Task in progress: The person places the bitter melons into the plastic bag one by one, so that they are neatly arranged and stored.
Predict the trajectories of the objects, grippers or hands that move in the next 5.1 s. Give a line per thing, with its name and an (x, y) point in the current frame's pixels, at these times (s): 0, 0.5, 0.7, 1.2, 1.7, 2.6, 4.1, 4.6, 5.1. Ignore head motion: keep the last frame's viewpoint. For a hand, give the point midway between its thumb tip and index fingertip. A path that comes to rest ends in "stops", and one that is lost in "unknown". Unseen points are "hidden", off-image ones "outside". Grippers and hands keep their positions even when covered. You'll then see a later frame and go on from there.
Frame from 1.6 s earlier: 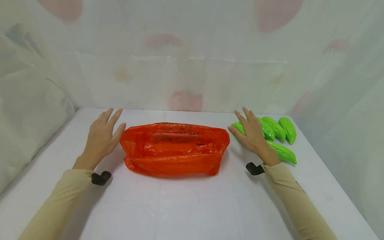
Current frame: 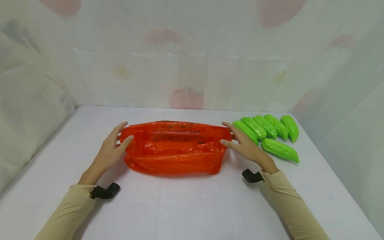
left hand: (124, 129) (130, 135) (130, 135) stops

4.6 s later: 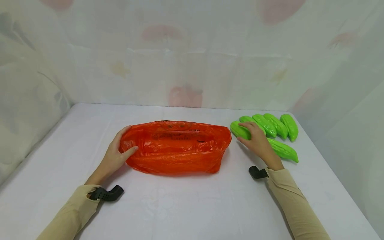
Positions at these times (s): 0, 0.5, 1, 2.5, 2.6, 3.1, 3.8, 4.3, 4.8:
green bitter melon: (243, 132) (242, 133) (242, 134) (240, 130) (240, 130) (240, 128) (240, 125) (234, 123) (222, 123)
right hand: (235, 132) (236, 133) (235, 133) (234, 128) (234, 127) (234, 125) (234, 121) (229, 121) (215, 121)

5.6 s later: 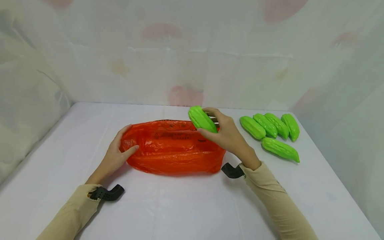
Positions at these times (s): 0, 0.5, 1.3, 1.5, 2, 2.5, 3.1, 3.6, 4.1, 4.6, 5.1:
green bitter melon: (203, 121) (190, 125) (174, 131) (169, 133) (161, 135) (154, 137) (153, 140) (152, 141) (152, 142) (149, 143) (147, 143)
right hand: (196, 121) (183, 124) (166, 128) (161, 129) (153, 132) (147, 135) (146, 138) (147, 138) (149, 142) (148, 144) (147, 147)

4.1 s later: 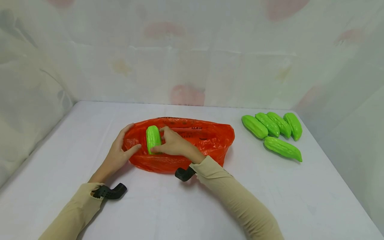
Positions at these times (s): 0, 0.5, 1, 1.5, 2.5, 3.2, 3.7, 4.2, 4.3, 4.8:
right hand: (150, 140) (150, 142) (149, 144) (147, 144) (156, 141) (169, 135) (176, 134) (184, 134) (186, 133) (196, 132)

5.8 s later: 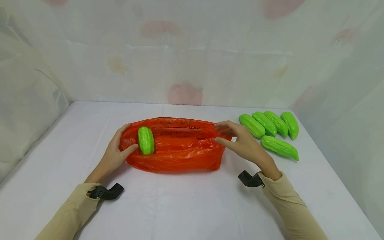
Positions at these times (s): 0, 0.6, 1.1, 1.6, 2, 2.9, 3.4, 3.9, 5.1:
right hand: (211, 135) (223, 133) (231, 131) (237, 135) (244, 134) (258, 137) (263, 139) (265, 141) (266, 145)

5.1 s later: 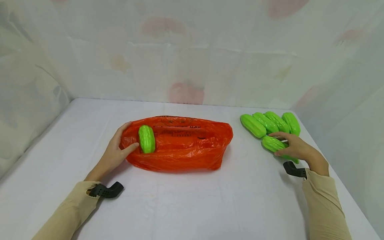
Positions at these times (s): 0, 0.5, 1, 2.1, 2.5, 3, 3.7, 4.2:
green bitter melon: (280, 149) (278, 149) (275, 148) (267, 146) (262, 146) (258, 146) (255, 144) (253, 141)
right hand: (268, 146) (267, 147) (265, 145) (257, 142) (254, 141) (250, 140) (247, 137) (246, 134)

